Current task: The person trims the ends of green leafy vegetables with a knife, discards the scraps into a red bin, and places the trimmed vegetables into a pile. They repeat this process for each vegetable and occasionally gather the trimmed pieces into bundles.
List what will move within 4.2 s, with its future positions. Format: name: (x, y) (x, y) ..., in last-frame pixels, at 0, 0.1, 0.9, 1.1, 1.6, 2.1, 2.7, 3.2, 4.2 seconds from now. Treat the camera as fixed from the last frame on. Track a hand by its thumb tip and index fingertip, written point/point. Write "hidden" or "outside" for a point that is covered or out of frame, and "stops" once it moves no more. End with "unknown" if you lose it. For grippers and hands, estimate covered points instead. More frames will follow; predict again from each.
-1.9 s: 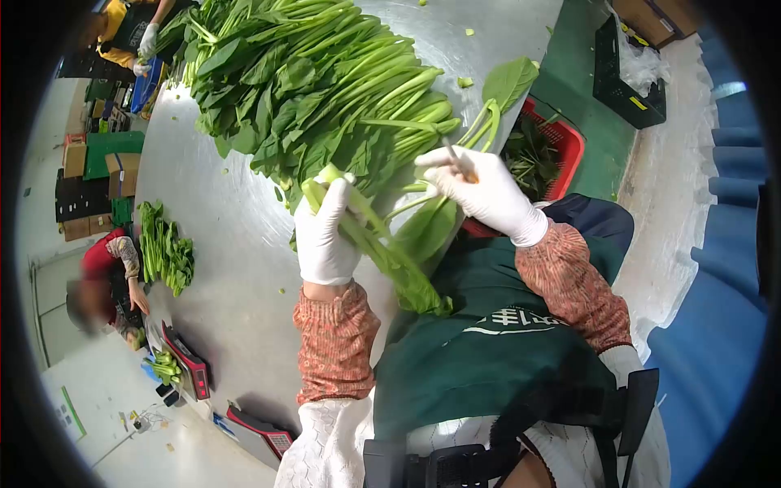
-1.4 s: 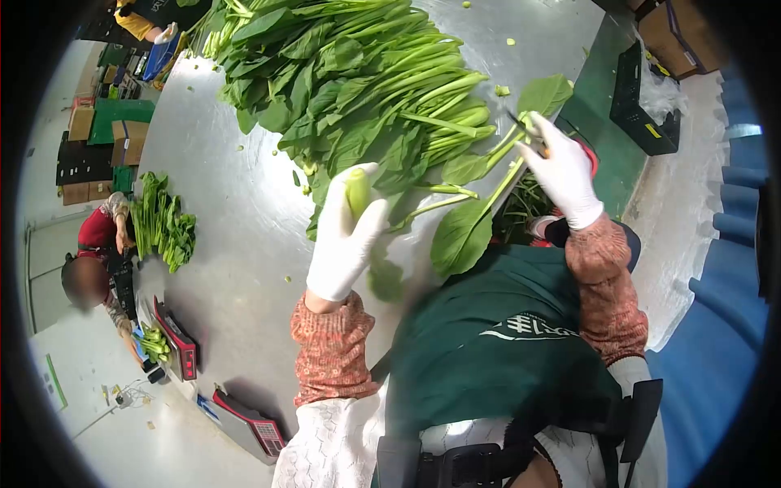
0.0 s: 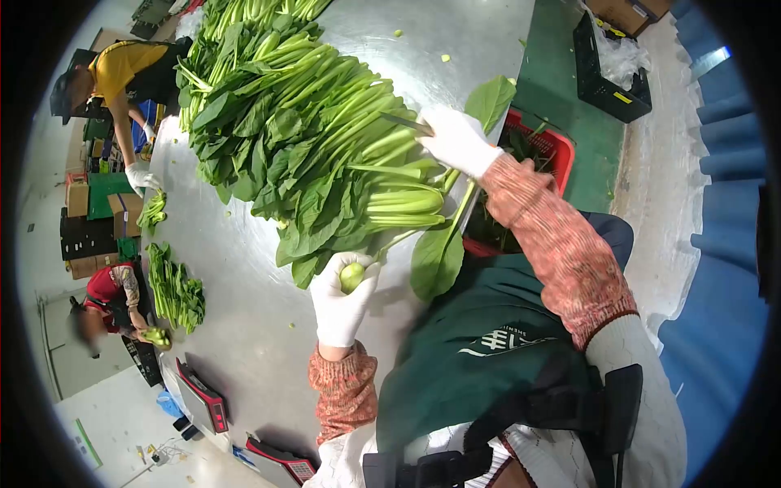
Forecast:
orange-handled knife: (415, 126) (447, 147) (488, 172) (483, 215) (494, 200) (473, 182) (556, 196) (537, 206) (472, 238)
bunch of leafy greens: (351, 276) (349, 279) (384, 268) (346, 265) (401, 265) (361, 282) (357, 285) (359, 290) (386, 286)
thin-stemmed leafy vegetable: hidden hidden hidden (427, 196) (418, 190) (409, 176) (497, 127) hidden hidden
left hand: (374, 267)/(366, 265) (373, 269)/(365, 266) (402, 247)/(402, 227) (416, 241)/(421, 211) (429, 255)/(425, 240) (384, 268)/(376, 267) (379, 268)/(374, 258) (373, 274)/(369, 268) (405, 277)/(406, 255)
right hand: (422, 139)/(428, 127) (434, 156)/(447, 155) (463, 166)/(459, 193) (452, 211)/(455, 230) (479, 197)/(471, 189) (462, 189)/(466, 185) (536, 183)/(535, 180) (431, 203)/(438, 182) (437, 264)/(438, 256)

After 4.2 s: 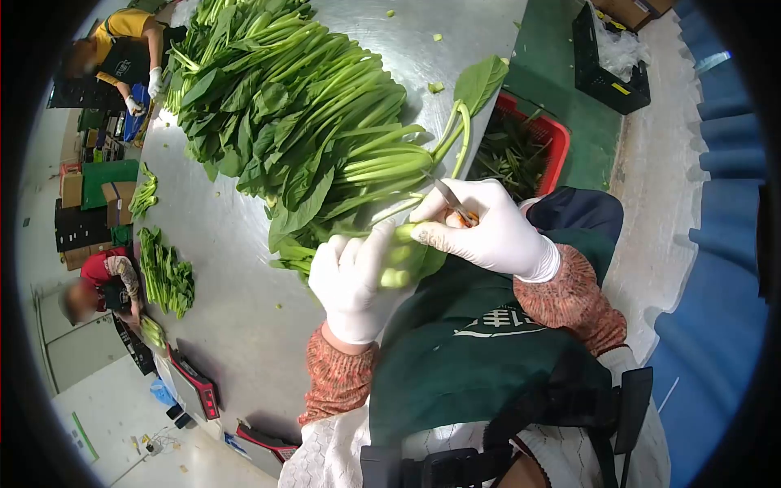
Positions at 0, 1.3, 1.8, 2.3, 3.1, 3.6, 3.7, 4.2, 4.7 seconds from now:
orange-handled knife: (456, 205) (490, 150) (428, 157) (468, 188) (511, 175) (455, 239) (469, 235) (609, 113) (521, 152)
bunch of leafy greens: (366, 256) (342, 255) (309, 245) (372, 210) (397, 211) (374, 245) (376, 244) (258, 260) (250, 269)
left hand: (388, 248)/(387, 223) (254, 230)/(258, 216) (319, 228)/(308, 214) (392, 216)/(384, 170) (409, 211)/(407, 176) (394, 271)/(409, 224) (387, 271)/(406, 228) (158, 290)/(156, 260) (196, 313)/(197, 294)
right hand: (418, 232)/(420, 225) (469, 151)/(464, 140) (410, 174)/(408, 146) (429, 201)/(419, 156) (486, 184)/(480, 154) (458, 254)/(440, 219) (459, 261)/(452, 229) (592, 113)/(595, 93) (509, 157)/(520, 160)

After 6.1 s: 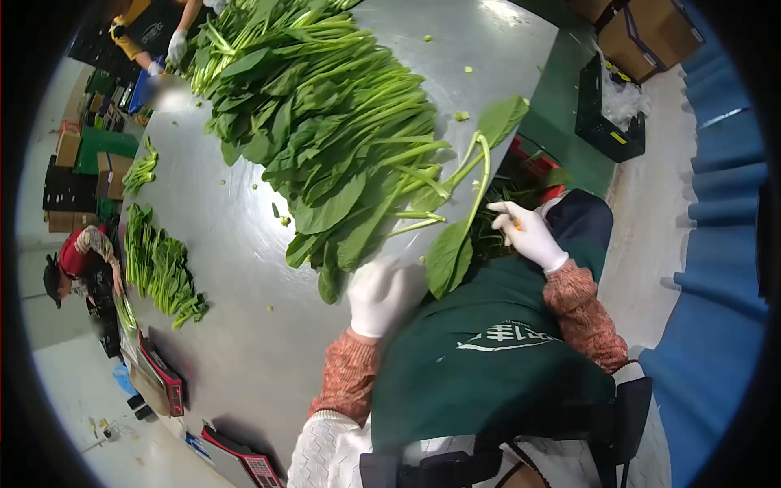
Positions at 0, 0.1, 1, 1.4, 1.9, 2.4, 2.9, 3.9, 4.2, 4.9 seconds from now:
orange-handled knife: (512, 220) (494, 222) (497, 193) (476, 207) (478, 186) (470, 190) (483, 167) (442, 161) (442, 158) (513, 124)
bunch of leafy greens: hidden hidden (420, 212) (415, 215) (357, 226) (348, 257) (334, 257) (315, 261) (329, 254) (308, 254)
left hand: (395, 274)/(390, 258) (428, 269)/(418, 245) (437, 214)/(448, 184) (435, 209)/(440, 179) (386, 229)/(350, 181) (363, 247)/(359, 231) (346, 252)/(342, 230) (329, 251)/(318, 234) (343, 241)/(334, 225) (324, 231)/(315, 216)
right hand: (503, 225)/(490, 208) (487, 228)/(470, 208) (478, 195)/(487, 198) (476, 208)/(474, 197) (473, 188)/(470, 178) (423, 202)/(417, 185) (444, 159)/(442, 149) (440, 169)/(436, 154) (442, 169)/(442, 153) (476, 144)/(469, 123)

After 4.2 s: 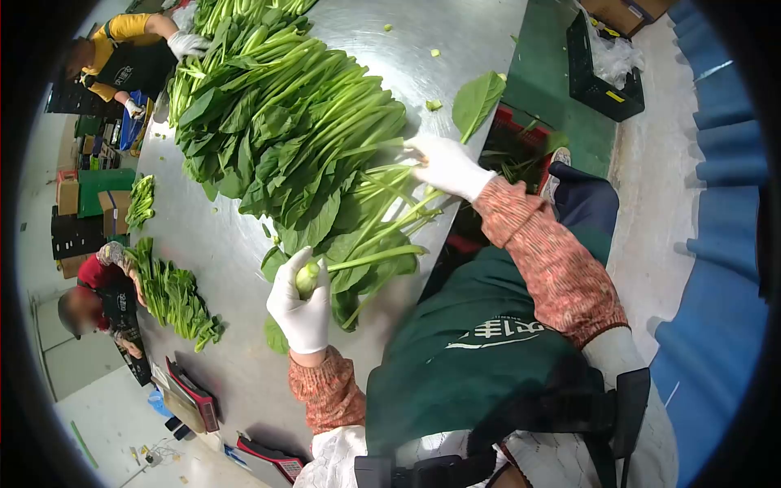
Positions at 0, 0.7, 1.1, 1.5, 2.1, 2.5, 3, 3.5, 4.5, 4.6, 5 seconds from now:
orange-handled knife: (415, 156) (466, 121) (439, 202) (454, 179) (447, 167) (464, 162) (453, 210) (471, 185) (518, 205) (527, 195) (555, 188)
bunch of leafy greens: (306, 281) (280, 290) (323, 270) (290, 290) (253, 307) (246, 308) (326, 260) (250, 302) (229, 329) (228, 327) (230, 322)
oval leaf with straight stem: (477, 102) (477, 102) (477, 102) (477, 102) (477, 102) (477, 102) (477, 102) (477, 102) (478, 118) (517, 89) hidden
handful of loose leaves and stems: (370, 249) (370, 249) (370, 249) (370, 249) (370, 249) (370, 249) (370, 249) (370, 249) (487, 171) (500, 138) (524, 171)
left hand: (317, 266)/(306, 252) (292, 265)/(278, 254) (354, 256)/(342, 223) (251, 284)/(241, 266) (231, 295)/(219, 290) (272, 283)/(256, 280) (383, 251)/(380, 209) (266, 284)/(249, 267) (225, 308)/(210, 303) (224, 307)/(210, 301) (229, 299)/(213, 291)
right hand: (416, 168)/(415, 151) (425, 153)/(415, 130) (402, 215)/(386, 189) (443, 183)/(432, 181) (400, 179)/(397, 165) (439, 174)/(439, 188) (421, 220)/(426, 215) (449, 190)/(450, 179) (508, 170)/(510, 155) (525, 155)/(529, 146) (539, 158)/(551, 152)

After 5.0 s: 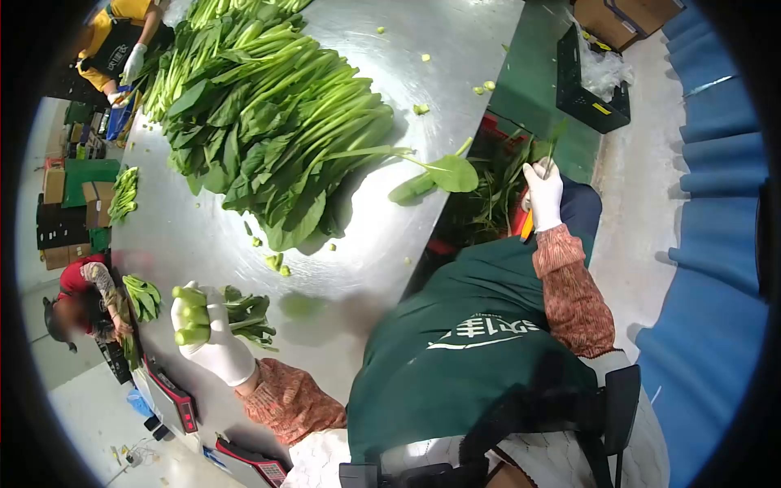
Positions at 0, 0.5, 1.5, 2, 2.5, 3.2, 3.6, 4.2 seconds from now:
orange-handled knife: (537, 195) (289, 103) (398, 227) (380, 129) (402, 111) (400, 221) (416, 227) (434, 259)
bunch of leafy greens: (210, 317) (216, 328) (227, 301) (233, 298) (257, 282) (348, 258) (357, 259) (373, 301)
left hand: (210, 294)/(195, 285) (221, 304)/(203, 295) (238, 283)/(219, 267) (254, 283)/(228, 267) (279, 263)/(261, 246) (387, 276)/(375, 253) (393, 285)/(384, 256) (401, 331)/(399, 299)
right hand: (522, 165)/(534, 160) (289, 121)/(280, 94) (402, 219)/(395, 207) (353, 146)/(359, 137) (341, 140)/(343, 121) (415, 217)/(391, 178) (391, 246)/(379, 210) (405, 279)/(382, 259)

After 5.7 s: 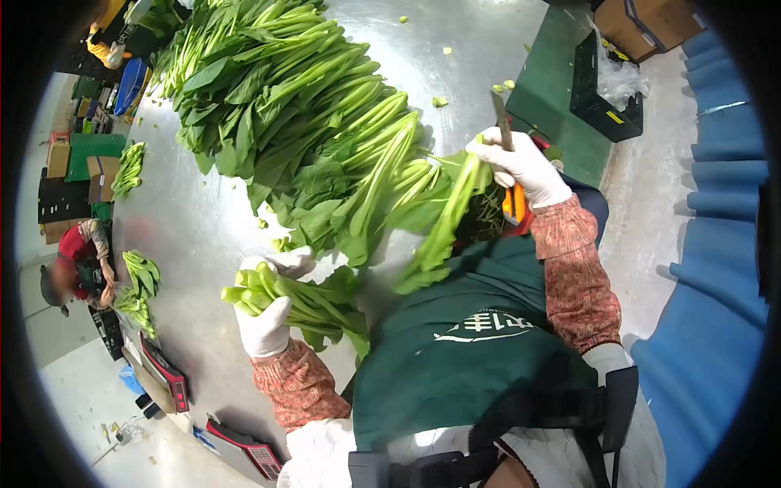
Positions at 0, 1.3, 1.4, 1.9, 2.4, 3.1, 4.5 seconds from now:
orange-handled knife: (508, 152) (459, 175) (477, 168) (474, 228) (431, 236) (510, 155) (526, 200)
bunch of leafy greens: (297, 301) (397, 252) (392, 250) (388, 265) (341, 281) (225, 320) (177, 297)
left hand: (284, 300)/(268, 262) (425, 258)/(421, 232) (423, 258)/(420, 232) (423, 278)/(413, 244) (387, 289)/(371, 255) (184, 328)/(172, 310) (164, 351)/(169, 341)
right hand: (475, 148)/(475, 152) (466, 191)/(454, 148) (473, 179)/(468, 153) (448, 219)/(434, 195) (430, 221)/(420, 220) (508, 158)/(498, 135) (517, 168)/(513, 173)

